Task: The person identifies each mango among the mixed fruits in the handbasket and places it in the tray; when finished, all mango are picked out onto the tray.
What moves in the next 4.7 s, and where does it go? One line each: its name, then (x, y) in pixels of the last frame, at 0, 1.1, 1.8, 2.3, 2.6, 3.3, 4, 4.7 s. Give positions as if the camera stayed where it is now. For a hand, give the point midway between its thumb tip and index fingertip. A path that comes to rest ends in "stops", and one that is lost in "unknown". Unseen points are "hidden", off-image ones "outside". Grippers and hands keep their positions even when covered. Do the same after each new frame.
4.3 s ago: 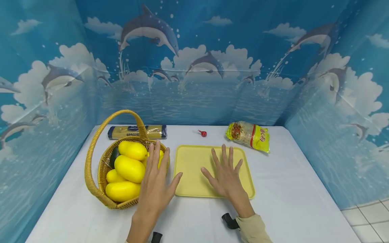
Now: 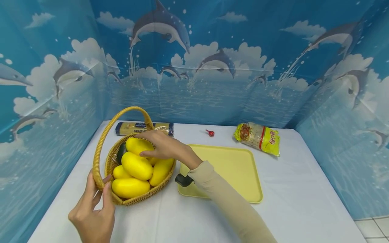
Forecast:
yellow mango: (139, 146) (139, 146) (145, 141) (160, 142) (177, 144) (205, 149) stops
right hand: (143, 146) (144, 146) (151, 142) (168, 143) (185, 145) (212, 150) stops

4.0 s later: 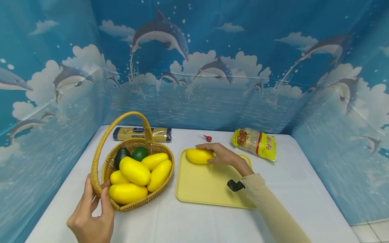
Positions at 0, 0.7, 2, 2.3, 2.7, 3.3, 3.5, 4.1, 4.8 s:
right hand: (207, 155) (208, 153) (207, 155) (204, 149) (163, 161) (136, 174) stops

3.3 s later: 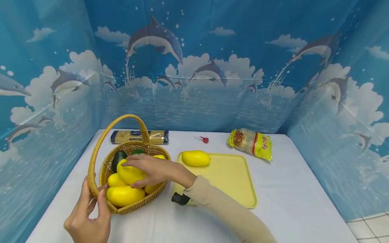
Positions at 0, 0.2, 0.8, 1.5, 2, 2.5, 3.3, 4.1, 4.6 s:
yellow mango: (131, 173) (132, 173) (129, 173) (129, 174) (133, 171) (146, 164) (185, 156) (220, 155) (234, 156)
right hand: (133, 176) (134, 176) (132, 175) (132, 176) (136, 172) (153, 167) (193, 157) (229, 156) (242, 157)

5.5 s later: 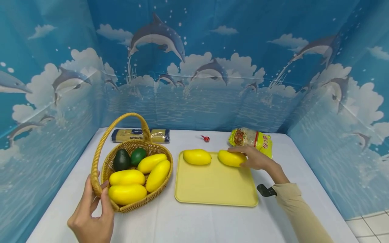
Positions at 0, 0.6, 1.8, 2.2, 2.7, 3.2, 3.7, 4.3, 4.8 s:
right hand: (240, 158) (237, 156) (223, 141) (203, 144) (176, 151) (154, 161) (135, 169) (131, 178) (132, 179)

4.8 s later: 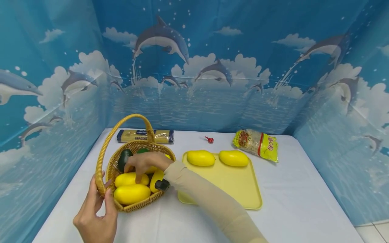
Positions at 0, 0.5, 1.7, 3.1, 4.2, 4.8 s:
yellow mango: (132, 180) (131, 180) (138, 171) (177, 175) (201, 176) (202, 176)
right hand: (136, 179) (135, 178) (143, 168) (184, 172) (208, 174) (208, 174)

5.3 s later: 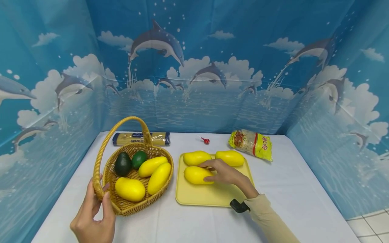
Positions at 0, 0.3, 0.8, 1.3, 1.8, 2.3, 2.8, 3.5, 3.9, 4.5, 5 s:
right hand: (206, 173) (207, 172) (208, 172) (209, 168) (202, 160) (184, 157) (160, 156) (132, 168) (126, 176) (124, 183) (125, 187)

